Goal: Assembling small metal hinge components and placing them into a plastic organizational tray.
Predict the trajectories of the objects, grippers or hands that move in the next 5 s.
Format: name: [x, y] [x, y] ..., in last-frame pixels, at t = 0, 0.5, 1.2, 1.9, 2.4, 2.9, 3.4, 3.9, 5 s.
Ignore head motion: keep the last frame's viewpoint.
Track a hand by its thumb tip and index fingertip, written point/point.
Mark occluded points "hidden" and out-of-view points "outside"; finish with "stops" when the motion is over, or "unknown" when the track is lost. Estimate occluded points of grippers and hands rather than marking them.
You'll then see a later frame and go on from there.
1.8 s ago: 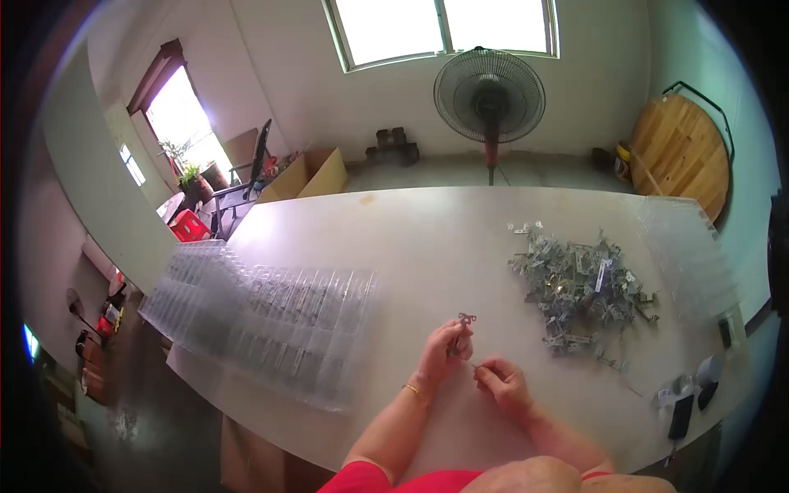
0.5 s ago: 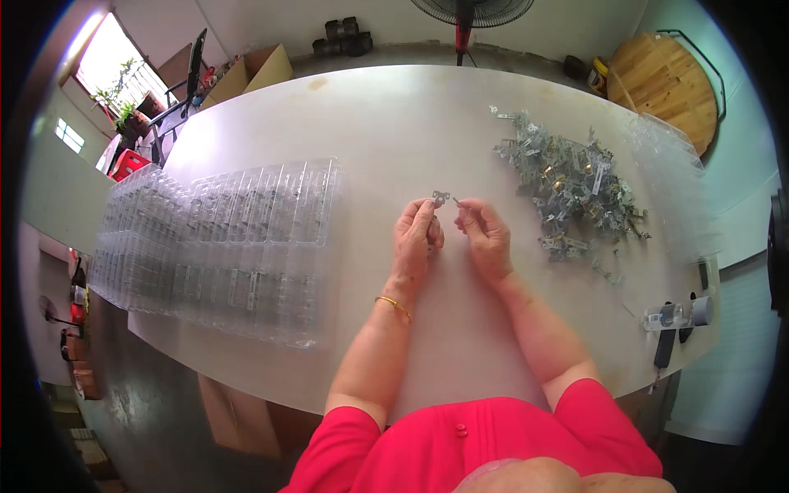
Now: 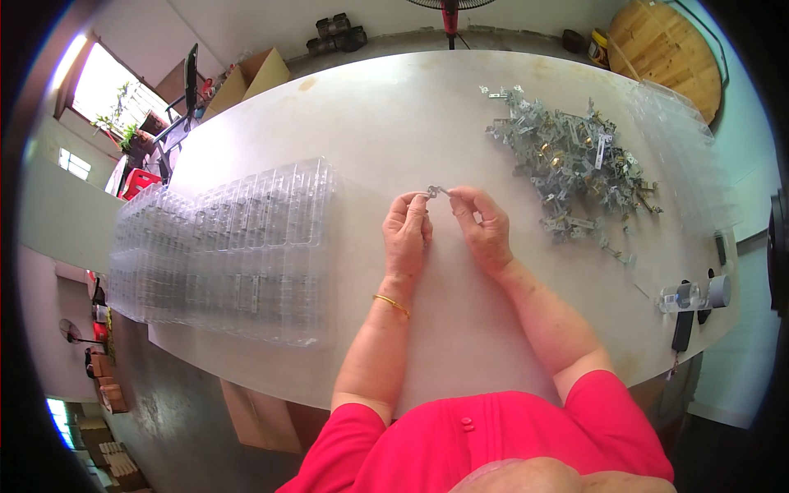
silver metal hinge bracket: [430, 197] [429, 200] [438, 207] [452, 212] [426, 199] [434, 204] [451, 206] [462, 204] [441, 194]
thin metal gauge pin: [446, 192] [442, 195] [441, 197] [459, 183] [442, 193] [443, 196] [444, 193] [472, 180] [464, 181]
left hand: [419, 196]/[428, 197] [418, 198]/[424, 199] [428, 204]/[428, 202] [446, 211]/[446, 210] [414, 197]/[421, 198] [429, 205]/[432, 205] [443, 205]/[444, 203] [461, 211]/[456, 213] [429, 198]/[433, 181]
right hand: [453, 201]/[454, 193] [451, 203]/[450, 196] [453, 205]/[450, 193] [462, 191]/[462, 188] [451, 199]/[452, 199] [452, 200]/[455, 199] [462, 202]/[445, 198] [472, 189]/[464, 190] [471, 187]/[464, 186]

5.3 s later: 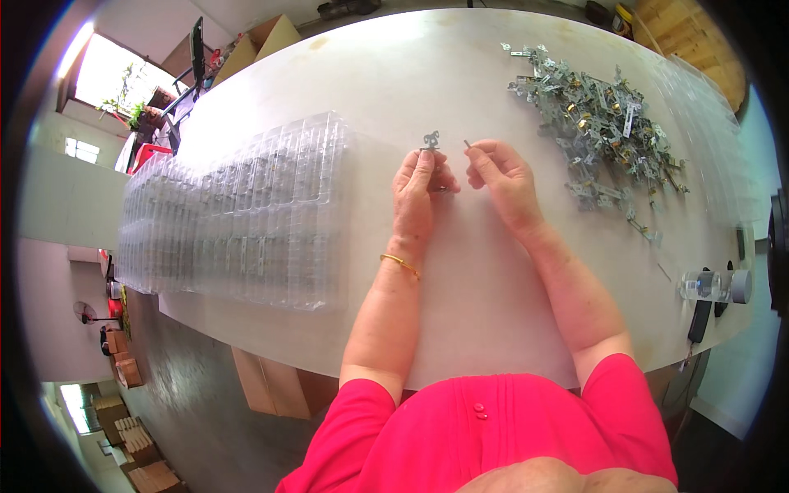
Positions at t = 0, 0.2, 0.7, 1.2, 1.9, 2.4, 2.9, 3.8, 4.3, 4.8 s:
silver metal hinge bracket: [432, 150] [442, 153] [445, 156] [448, 159] [440, 155] [443, 156] [450, 161] [467, 180] [461, 172] [458, 147]
thin metal gauge pin: [469, 145] [456, 152] [458, 154] [458, 152] [472, 135] [459, 151] [460, 151] [466, 151] [472, 146] [488, 131]
left hand: [424, 152]/[442, 161] [433, 155]/[446, 165] [438, 156]/[447, 168] [445, 161]/[450, 170] [430, 156]/[443, 167] [434, 156]/[445, 168] [447, 163]/[452, 172] [478, 179]/[470, 185] [469, 173]/[465, 171] [456, 165]/[460, 160]
right hand: [473, 152]/[469, 152] [465, 159]/[461, 160] [466, 159]/[465, 158] [468, 159]/[472, 156] [479, 143]/[478, 145] [466, 157]/[467, 157] [473, 158]/[466, 155] [467, 157]/[464, 158] [476, 150]/[471, 154] [492, 139]/[491, 135]

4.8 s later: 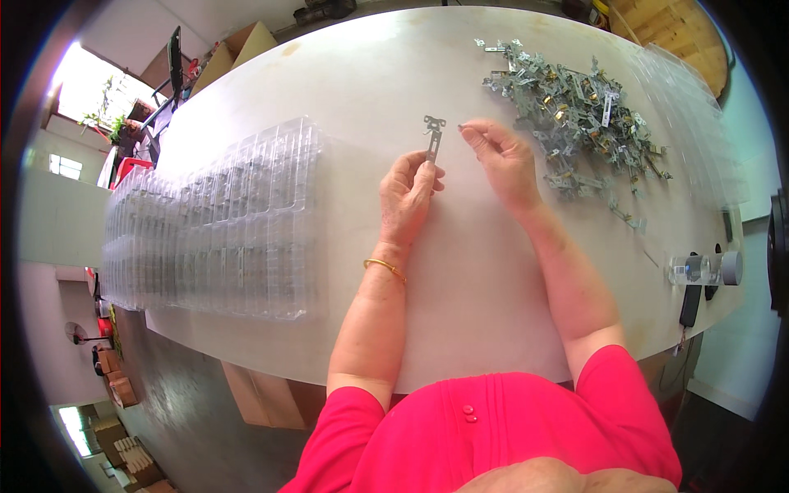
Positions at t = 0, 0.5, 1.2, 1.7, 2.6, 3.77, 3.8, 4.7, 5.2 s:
silver metal hinge bracket: [433, 145] [434, 146] [441, 143] [452, 148] [367, 119] [257, 170] [258, 169] hidden hidden
thin metal gauge pin: [462, 127] [441, 151] [451, 135] [463, 135] [449, 139] [442, 148] [442, 148] [405, 175] [406, 174]
left hand: [431, 163]/[436, 158] [433, 164]/[425, 152] [431, 161]/[433, 155] [452, 165]/[441, 158] [368, 139]/[366, 141] [268, 173]/[261, 181] [267, 174]/[261, 181] [547, 162]/[555, 160] [539, 174]/[548, 175]
right hand: [467, 135]/[466, 131] [455, 153]/[454, 149] [459, 140]/[452, 138] [467, 141]/[458, 140] [456, 144]/[448, 143] [450, 153]/[443, 153] [449, 153]/[442, 153] [418, 196]/[420, 186] [416, 195]/[419, 183]

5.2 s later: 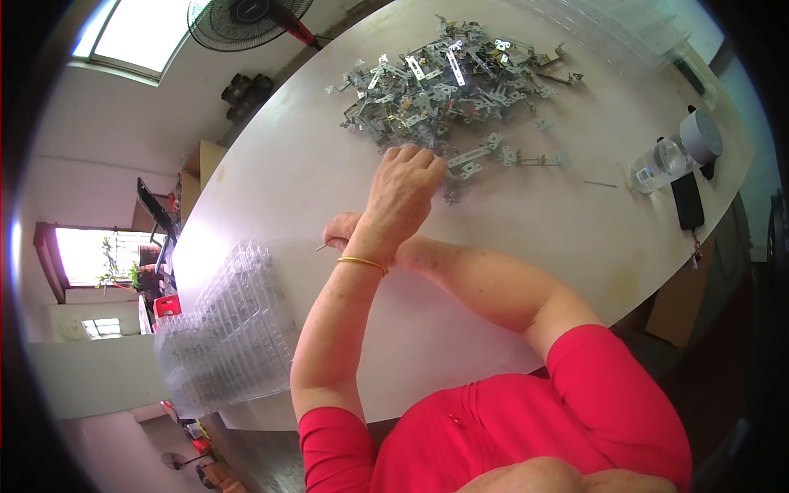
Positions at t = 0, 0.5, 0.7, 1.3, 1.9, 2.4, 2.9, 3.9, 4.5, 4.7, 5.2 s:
thin metal gauge pin: [322, 246] [323, 247] [324, 246] [328, 229] [333, 210] [339, 213] [336, 214] [336, 207] [337, 213] [339, 212] [346, 214]
silver hinge bracket with brass stud: hidden hidden [434, 204] [333, 200] [326, 234] [327, 233] [336, 233] [325, 239] [324, 237] [329, 233] [338, 233]
left hand: [425, 179]/[434, 175] [425, 190]/[430, 188] [421, 196]/[427, 192] [333, 205]/[332, 204] [326, 240]/[324, 228] [331, 242]/[325, 228] [337, 242]/[331, 229] [323, 244]/[319, 229] [324, 243]/[319, 229] [330, 242]/[325, 228] [336, 245]/[334, 230]
right hand: [338, 258]/[337, 246] [343, 257]/[340, 246] [342, 251]/[339, 244] [340, 216]/[340, 216] [341, 213]/[340, 213] [347, 214]/[346, 211] [346, 215]/[343, 210] [342, 210]/[342, 209] [346, 216]/[345, 212] [347, 215]/[347, 210] [357, 210]/[348, 217]

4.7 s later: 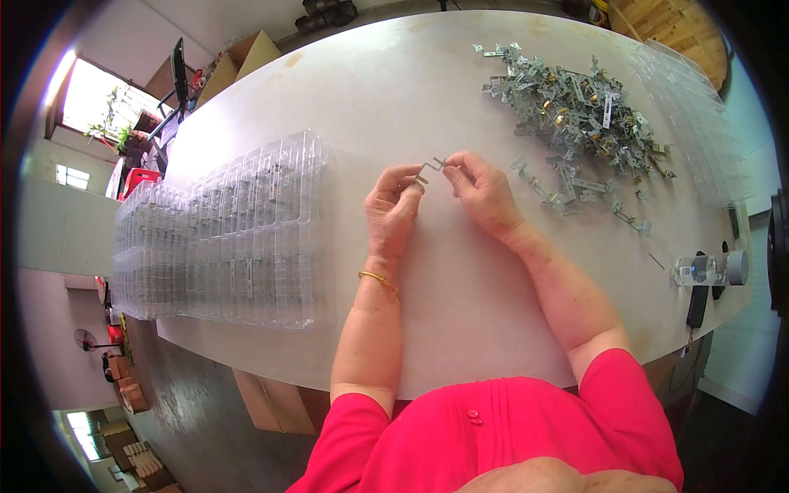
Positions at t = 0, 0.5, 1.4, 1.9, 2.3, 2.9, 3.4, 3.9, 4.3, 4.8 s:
thin metal gauge pin: [440, 161] [446, 167] [441, 175] [461, 147] [455, 152] [432, 169] [433, 169] [430, 170] [440, 165] [453, 139]
silver hinge bracket with brass stud: [420, 176] [429, 181] [419, 185] [433, 165] [415, 181] [422, 183] [419, 181] [427, 179] [436, 178] [433, 173]
left hand: [416, 185]/[418, 169] [423, 192]/[427, 176] [414, 189]/[423, 176] [405, 170]/[422, 156] [405, 168]/[420, 159] [415, 175]/[431, 179] [415, 175]/[426, 181] [429, 183]/[433, 189] [443, 184]/[439, 172] [428, 176]/[434, 168]
right hand: [449, 169]/[447, 164] [460, 169]/[445, 171] [449, 174]/[447, 179] [467, 147]/[457, 153] [456, 153]/[449, 160] [438, 171]/[436, 170] [441, 174]/[445, 167] [441, 178]/[440, 173] [449, 168]/[449, 173] [458, 148]/[456, 146]

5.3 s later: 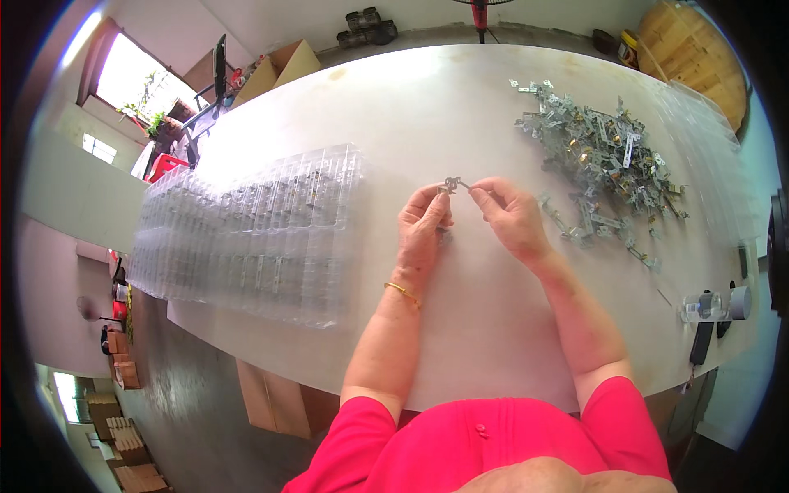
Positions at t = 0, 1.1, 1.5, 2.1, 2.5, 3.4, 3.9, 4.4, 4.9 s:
thin metal gauge pin: [466, 186] [472, 191] [477, 175] [479, 173] [479, 171] [466, 199] [479, 174] stops
silver hinge bracket with brass stud: [448, 197] [470, 207] [475, 205] [471, 202] [473, 196] [460, 189] [469, 198] [480, 196] [415, 210]
left hand: [443, 194]/[448, 188] [470, 211]/[466, 202] [472, 210]/[466, 202] [461, 208]/[458, 187] [466, 212]/[467, 184] [457, 204]/[449, 174] [460, 212]/[458, 188] [481, 208]/[472, 197] [412, 224]/[406, 216]
right hand: [476, 191]/[474, 192] [486, 194]/[479, 198] [482, 182]/[480, 186] [486, 180]/[482, 186] [486, 179]/[483, 183] [481, 196]/[482, 198] [486, 178]/[485, 182] [494, 173]/[490, 176] [491, 180]/[488, 180]

